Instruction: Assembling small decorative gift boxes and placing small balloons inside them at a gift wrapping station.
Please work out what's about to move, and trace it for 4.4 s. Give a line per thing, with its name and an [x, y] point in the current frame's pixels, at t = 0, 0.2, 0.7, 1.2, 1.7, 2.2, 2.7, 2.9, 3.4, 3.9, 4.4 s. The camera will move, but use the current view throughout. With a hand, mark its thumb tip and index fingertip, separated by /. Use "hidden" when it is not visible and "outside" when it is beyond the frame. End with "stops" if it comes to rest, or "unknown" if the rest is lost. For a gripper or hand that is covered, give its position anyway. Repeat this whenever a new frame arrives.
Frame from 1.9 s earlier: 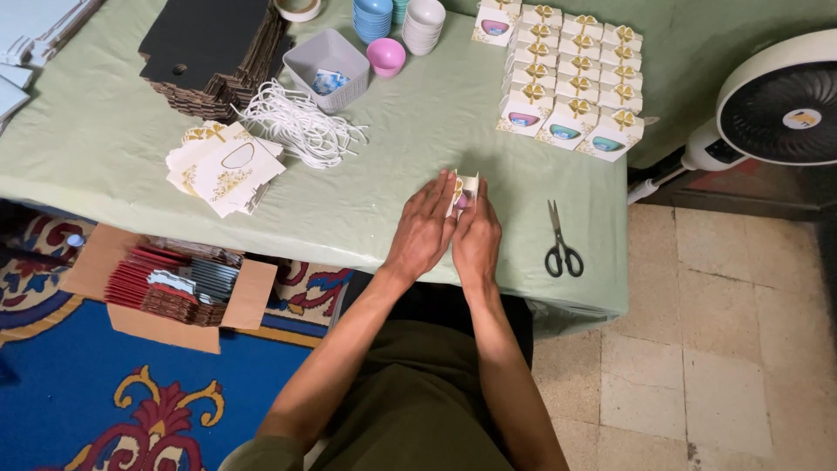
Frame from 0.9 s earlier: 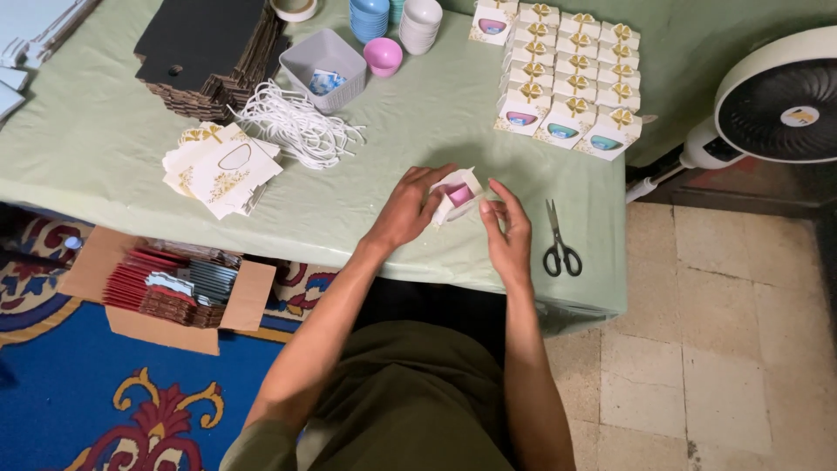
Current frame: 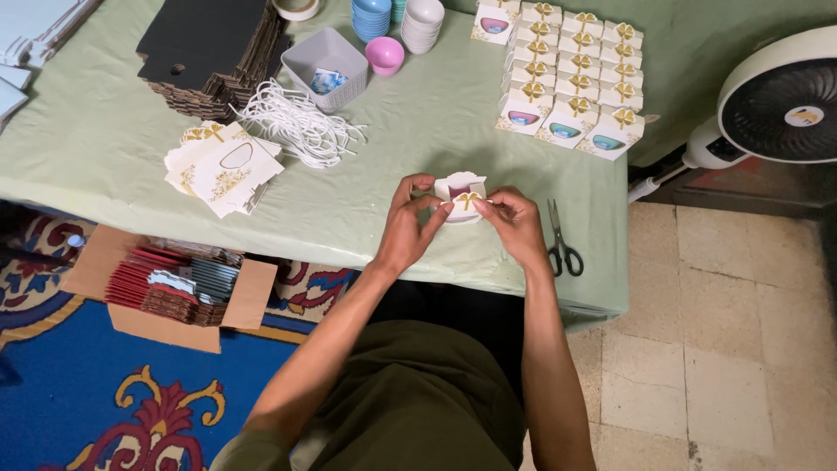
left hand: [450, 206]/[441, 209] [452, 202]/[440, 209] [453, 203]/[439, 203] [453, 196]/[450, 188] [452, 196]/[457, 188] [453, 195]/[464, 188] [473, 217]/[460, 191] [469, 211]/[461, 188] [459, 197]/[459, 197] [458, 197]/[452, 205] [458, 192]/[453, 200]
right hand: [475, 203]/[483, 206] [474, 200]/[484, 204] [469, 199]/[489, 189] [471, 196]/[479, 171] [473, 193]/[480, 187] [477, 200]/[479, 190] [481, 201]/[484, 190] [479, 202]/[483, 190] [470, 208]/[477, 193] [465, 213]/[474, 201] [469, 217]/[467, 211]

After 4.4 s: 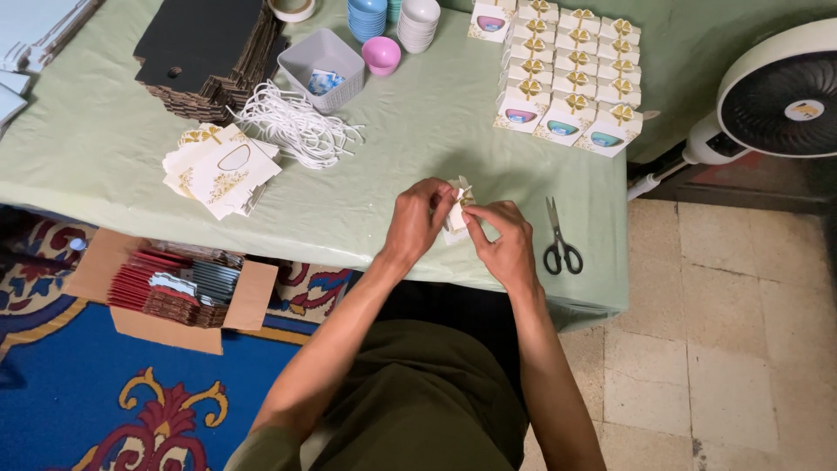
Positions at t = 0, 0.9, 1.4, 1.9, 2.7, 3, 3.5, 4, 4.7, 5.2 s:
left hand: [455, 191]/[450, 199] [457, 197]/[450, 196] [456, 193]/[459, 197] [462, 191]/[468, 188] [454, 207]/[465, 179] [455, 201]/[455, 186] [454, 200]/[452, 190] [451, 200]/[442, 189] [454, 192]/[450, 182] [455, 190]/[449, 183]
right hand: [466, 215]/[464, 209] [460, 216]/[463, 207] [463, 220]/[461, 211] [461, 221]/[461, 216] [463, 223]/[461, 216] [469, 212]/[472, 203] [470, 201]/[478, 177] [471, 206]/[478, 190] [463, 204]/[477, 193] [467, 206]/[479, 206]

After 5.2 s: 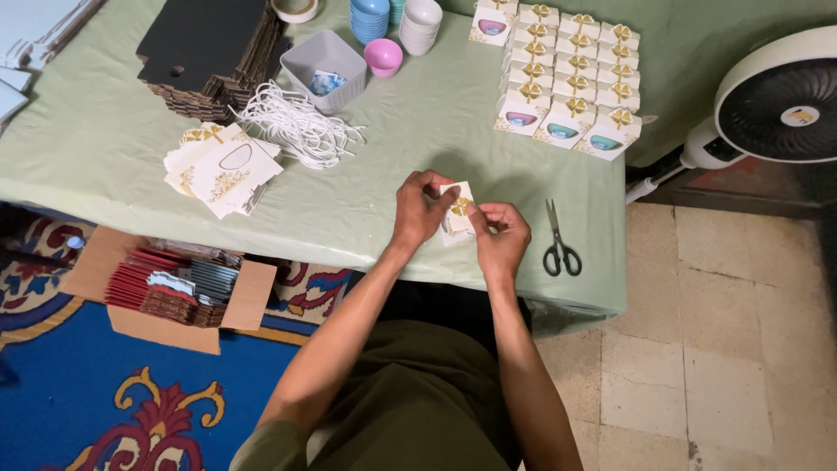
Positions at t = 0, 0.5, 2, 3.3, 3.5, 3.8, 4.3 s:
left hand: [455, 192]/[450, 185] [450, 190]/[444, 188] [436, 198]/[435, 189] [449, 198]/[433, 180] [447, 198]/[433, 180] [437, 194]/[434, 181] [434, 195]/[437, 183]

